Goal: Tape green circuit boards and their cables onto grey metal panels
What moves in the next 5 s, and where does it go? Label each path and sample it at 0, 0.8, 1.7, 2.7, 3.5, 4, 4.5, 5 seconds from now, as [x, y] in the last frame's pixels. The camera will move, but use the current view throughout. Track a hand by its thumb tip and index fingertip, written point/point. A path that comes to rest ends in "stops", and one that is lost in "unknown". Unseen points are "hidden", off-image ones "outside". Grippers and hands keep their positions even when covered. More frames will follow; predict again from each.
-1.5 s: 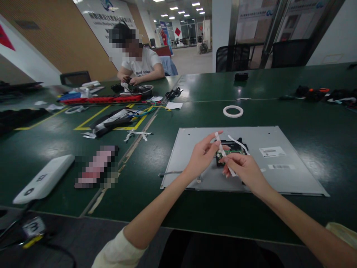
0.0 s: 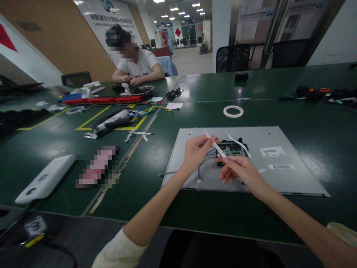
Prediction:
white tape strip: [219, 150] [222, 152] [218, 151] [213, 146] [218, 154] [215, 154] [213, 153] [202, 160]
left hand: [217, 139]/[219, 141] [224, 147]/[227, 146] [216, 141]/[218, 144] [201, 129]/[205, 128] [212, 139]/[216, 136] [196, 130]/[196, 120] [196, 164]/[206, 147] [192, 159]/[203, 149]
right hand: [222, 159]/[214, 163] [224, 158]/[218, 163] [222, 160]/[214, 157] [233, 148]/[223, 148] [218, 165]/[220, 174] [219, 164]/[211, 164] [216, 162]/[215, 145] [200, 168]/[200, 162]

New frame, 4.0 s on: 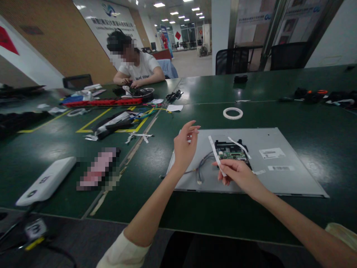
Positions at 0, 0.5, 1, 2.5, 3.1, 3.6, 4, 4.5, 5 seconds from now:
grey metal panel: [247, 161] [247, 161] [247, 161] [247, 161] [247, 161] [254, 164] [259, 159] [273, 145] [273, 145]
green circuit board with black bracket and cables: [232, 154] [232, 154] [232, 154] [232, 154] [232, 154] [245, 160] [265, 155] [285, 151] [285, 151]
white tape strip: [216, 155] [213, 155] [203, 161] [204, 164] [204, 165] [252, 147] stops
white tape roll: [233, 113] [233, 113] [233, 113] [233, 113] [233, 113] [233, 113] [233, 113] [233, 113] [212, 106]
left hand: [197, 132]/[197, 122] [197, 165]/[207, 148] [193, 161]/[204, 151] [203, 161]/[205, 155] [206, 173]/[205, 155] [201, 142]/[199, 138] [200, 142]/[199, 136] [207, 151]/[207, 144] [207, 153]/[207, 147]
right hand: [219, 166]/[212, 165] [217, 163]/[216, 147] [201, 169]/[201, 163] [208, 170]/[202, 164] [260, 172]/[255, 153] [285, 179]/[279, 159] unknown

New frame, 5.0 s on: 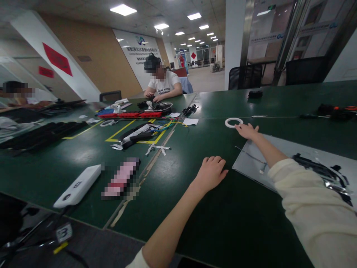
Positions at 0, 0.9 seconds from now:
white tape roll: [234, 123] [222, 122]
right hand: [237, 125]/[239, 125] [321, 216]/[308, 184]

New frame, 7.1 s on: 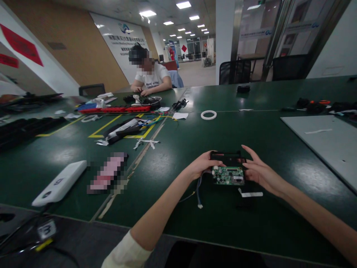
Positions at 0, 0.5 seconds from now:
right hand: [246, 163]/[245, 146] [273, 151]/[264, 145]

